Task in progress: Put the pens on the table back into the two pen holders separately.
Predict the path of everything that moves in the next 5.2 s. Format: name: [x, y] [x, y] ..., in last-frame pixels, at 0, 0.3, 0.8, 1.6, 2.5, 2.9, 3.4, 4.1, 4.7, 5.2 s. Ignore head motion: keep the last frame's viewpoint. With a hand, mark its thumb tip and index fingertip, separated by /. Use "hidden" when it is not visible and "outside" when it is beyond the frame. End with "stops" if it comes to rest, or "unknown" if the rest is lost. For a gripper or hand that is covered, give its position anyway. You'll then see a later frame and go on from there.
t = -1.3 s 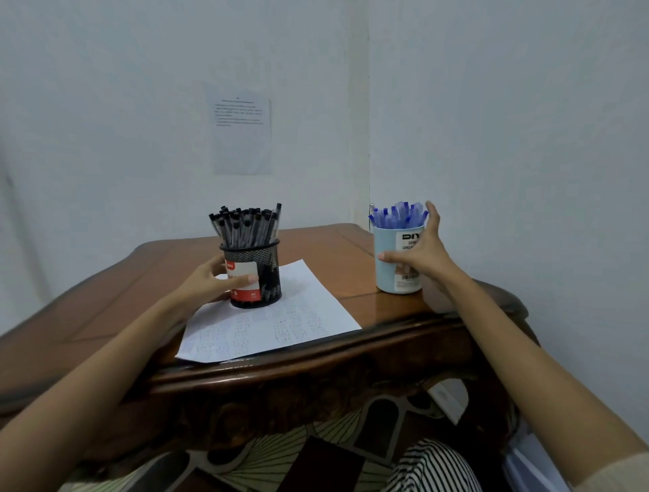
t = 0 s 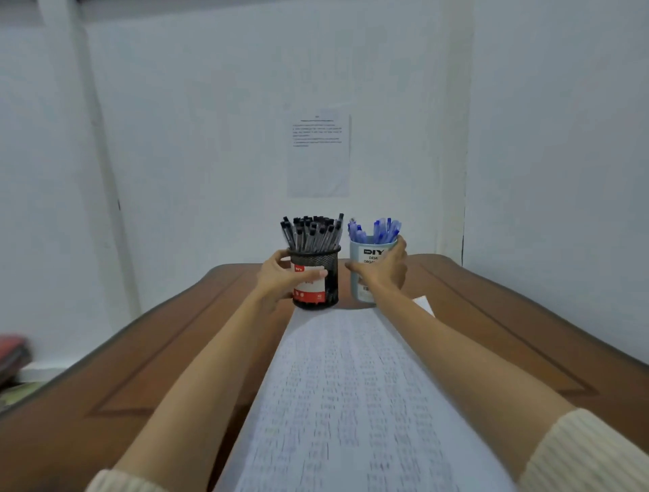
black mesh pen holder with black pens: [314, 276] [308, 277] [298, 280] [297, 282] [297, 282] [297, 282] [297, 282] [306, 272] [293, 250] [296, 282]
light blue pen holder with blue pens: [372, 270] [377, 271] [367, 274] [366, 276] [369, 275] [363, 282] stops
handwritten sheet of paper: [355, 380] [355, 380] [355, 380] [340, 405] [348, 369] [342, 370] stops
left hand: [327, 272]/[299, 255] [321, 273]/[291, 255] [313, 274]/[280, 261] [343, 350]/[337, 329] [359, 328]/[353, 313] [354, 326]/[344, 312] [297, 273]/[253, 262] [320, 264]/[289, 250] [307, 237]/[275, 227] [312, 271]/[280, 260]
right hand: [346, 259]/[396, 236] [350, 266]/[393, 242] [343, 272]/[381, 251] [395, 260]/[410, 238] [350, 281]/[378, 259] [344, 288]/[369, 265] [352, 283]/[357, 265] [296, 342]/[311, 323] [306, 346]/[318, 318] [312, 346]/[333, 318]

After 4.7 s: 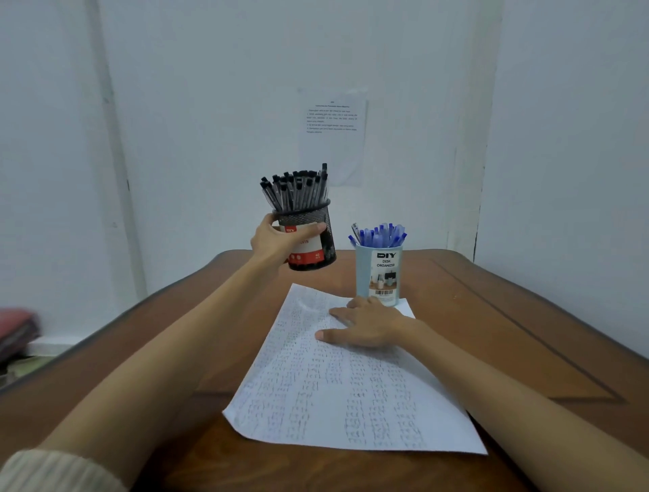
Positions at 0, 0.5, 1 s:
black mesh pen holder with black pens: [306, 236] [308, 270] [313, 278]
left hand: [321, 224]/[288, 213] [324, 259]/[291, 248] [328, 270]/[298, 254]
right hand: [316, 336]/[327, 308] [322, 336]/[343, 309] [330, 332]/[347, 310]

